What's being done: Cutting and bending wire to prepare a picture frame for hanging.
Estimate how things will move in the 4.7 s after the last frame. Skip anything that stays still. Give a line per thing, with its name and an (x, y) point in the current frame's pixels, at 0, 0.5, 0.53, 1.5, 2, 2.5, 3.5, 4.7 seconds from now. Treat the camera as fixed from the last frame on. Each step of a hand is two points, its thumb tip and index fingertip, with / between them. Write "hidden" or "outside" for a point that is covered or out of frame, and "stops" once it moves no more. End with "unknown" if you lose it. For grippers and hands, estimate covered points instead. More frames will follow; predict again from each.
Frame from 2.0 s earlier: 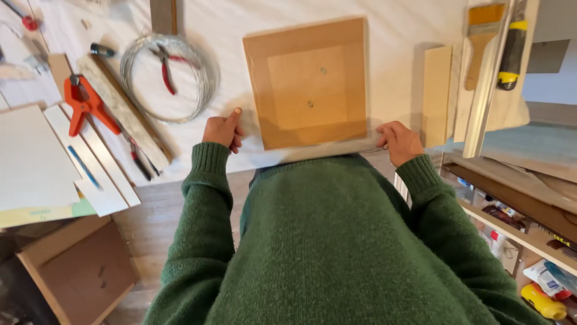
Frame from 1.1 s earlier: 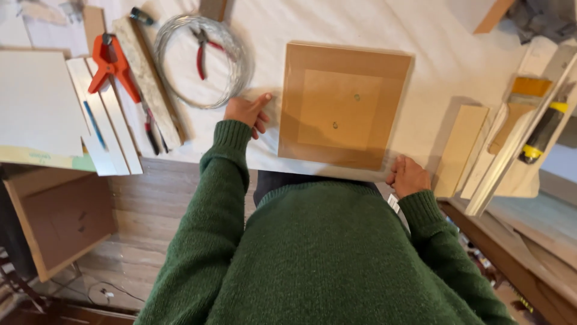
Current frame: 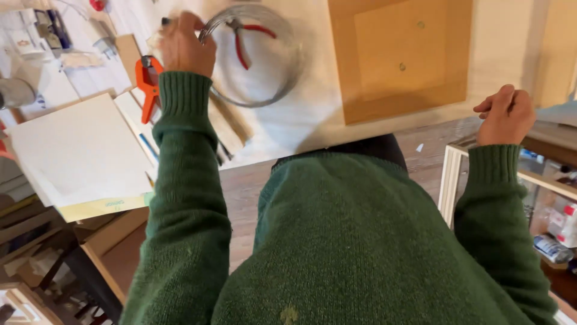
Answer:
coil of silver wire: (250, 56) (282, 82) (285, 83) (288, 102) (276, 96) (273, 98) (272, 102) (278, 110)
left hand: (203, 35)/(196, 26) (215, 71)/(222, 65) (215, 72)/(224, 66) (236, 93)/(251, 85) (242, 99)/(254, 84) (245, 96)/(255, 79) (244, 89)/(257, 81) (227, 88)/(241, 85)
right hand: (509, 88)/(495, 103) (319, 76)/(341, 28) (321, 74)/(335, 38) (319, 77)/(315, 44) (313, 98)/(311, 96) (290, 97)/(294, 95) (289, 91)/(291, 87) (310, 101)/(306, 85)

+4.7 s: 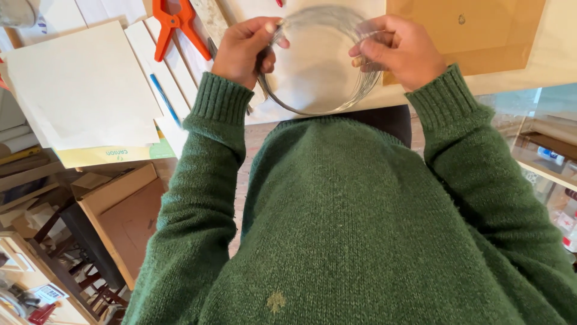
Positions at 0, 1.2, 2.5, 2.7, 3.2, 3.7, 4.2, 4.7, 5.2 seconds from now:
coil of silver wire: (320, 60) (344, 19) (369, 27) (372, 31) (377, 27) (393, 42) (310, 36) (312, 52) (327, 60)
left hand: (270, 25)/(285, 24) (265, 69)/(268, 53) (269, 52)/(273, 54) (259, 37)/(264, 40) (254, 9)/(256, 16) (292, 58)/(311, 56) (346, 48)/(349, 25) (354, 43)/(348, 35) (374, 50)/(364, 50)
right hand: (364, 50)/(360, 31) (410, 68)/(405, 47) (441, 39)/(436, 32) (442, 40)/(438, 35) (448, 39)/(446, 24) (442, 14)/outside (439, 38)/(424, 42) (408, 64)/(405, 64) (389, 49)/(390, 49)

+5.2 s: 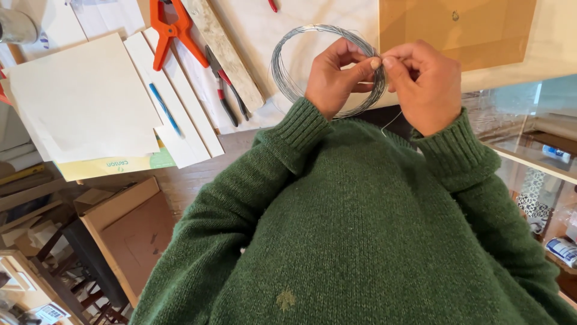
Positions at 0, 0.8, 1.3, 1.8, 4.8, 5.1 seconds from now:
coil of silver wire: (327, 70) (343, 57) (343, 34) (347, 35) (310, 71) (263, 61)
left hand: (373, 61)/(364, 61) (390, 37)/(389, 29) (284, 41)/(271, 35) (293, 60)/(293, 70) (293, 218)/(292, 212) (252, 234)/(260, 216)
right hand: (388, 60)/(388, 60) (414, 30)/(409, 34) (408, 7)/(412, 9) (326, 91)/(325, 71) (316, 111)/(323, 97) (341, 21)/(324, 33)

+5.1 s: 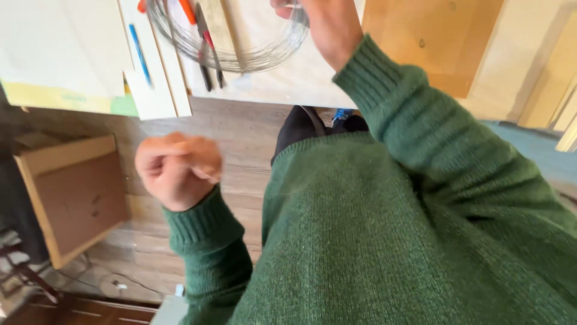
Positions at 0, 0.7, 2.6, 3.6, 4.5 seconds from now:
coil of silver wire: (227, 18) outside stops
red-handled wire cutters: hidden outside (550, 22) (541, 44) (535, 52)
left hand: (155, 168)/(168, 152) outside outside (433, 34)/(444, 25) (342, 23)/(338, 26)
right hand: outside outside (503, 23)/(493, 32) (516, 32)/(499, 50) (500, 47)/(505, 46)

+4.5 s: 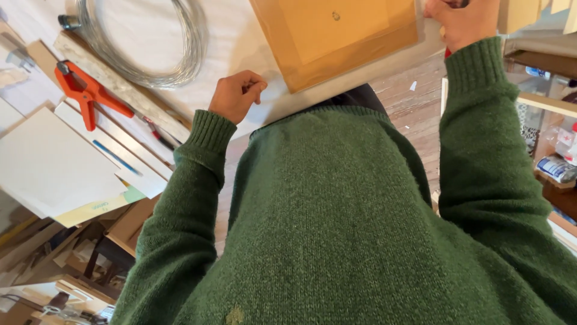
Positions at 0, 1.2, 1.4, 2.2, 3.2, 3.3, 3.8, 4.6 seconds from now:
coil of silver wire: (142, 32) (142, 32) (142, 32) (142, 32) (142, 32) (142, 32) (142, 32) (137, 57)
red-handled wire cutters: (455, 18) (291, 78) (249, 88) (239, 86) (277, 71) (276, 74) (331, 67) (394, 109)
short piece of silver wire: hidden hidden hidden hidden (270, 70) (298, 61) hidden hidden
left hand: (261, 86)/(261, 88) (235, 73)/(238, 75) (228, 76)/(233, 76) (229, 83)/(230, 85) (228, 83)/(233, 84) (232, 82)/(236, 83) (165, 55)/(168, 50) (114, 40)/(75, 28)
right hand: (431, 5)/(436, 2) (292, 70)/(293, 72) (254, 86)/(256, 72) (247, 85)/(260, 79) (277, 68)/(274, 66) (274, 78)/(274, 75) (329, 57)/(330, 58) (383, 92)/(383, 85)

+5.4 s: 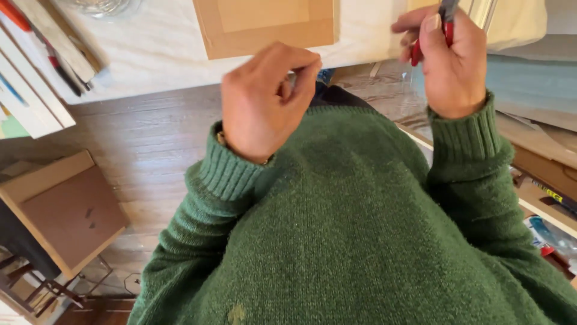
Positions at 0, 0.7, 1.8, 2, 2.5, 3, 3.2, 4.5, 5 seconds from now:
red-handled wire cutters: (444, 23) (268, 29) outside outside (300, 13) (306, 27) (304, 24) (286, 32) (302, 33)
short piece of silver wire: hidden (229, 6) outside outside outside (263, 12) (261, 7) (254, 2) hidden
left hand: (313, 66)/(307, 66) (201, 6)/(183, 1) outside outside (231, 5)/outside (239, 5)/outside outside (240, 15)/outside (243, 2)/(239, 8)
right hand: (428, 20)/(409, 22) (253, 25)/(242, 2) (288, 4)/(319, 11) (288, 4)/(314, 6) (280, 28)/(299, 36) (293, 39)/(313, 76) (290, 36)/(303, 74) (264, 41)/(291, 81) (262, 35)/(284, 53)

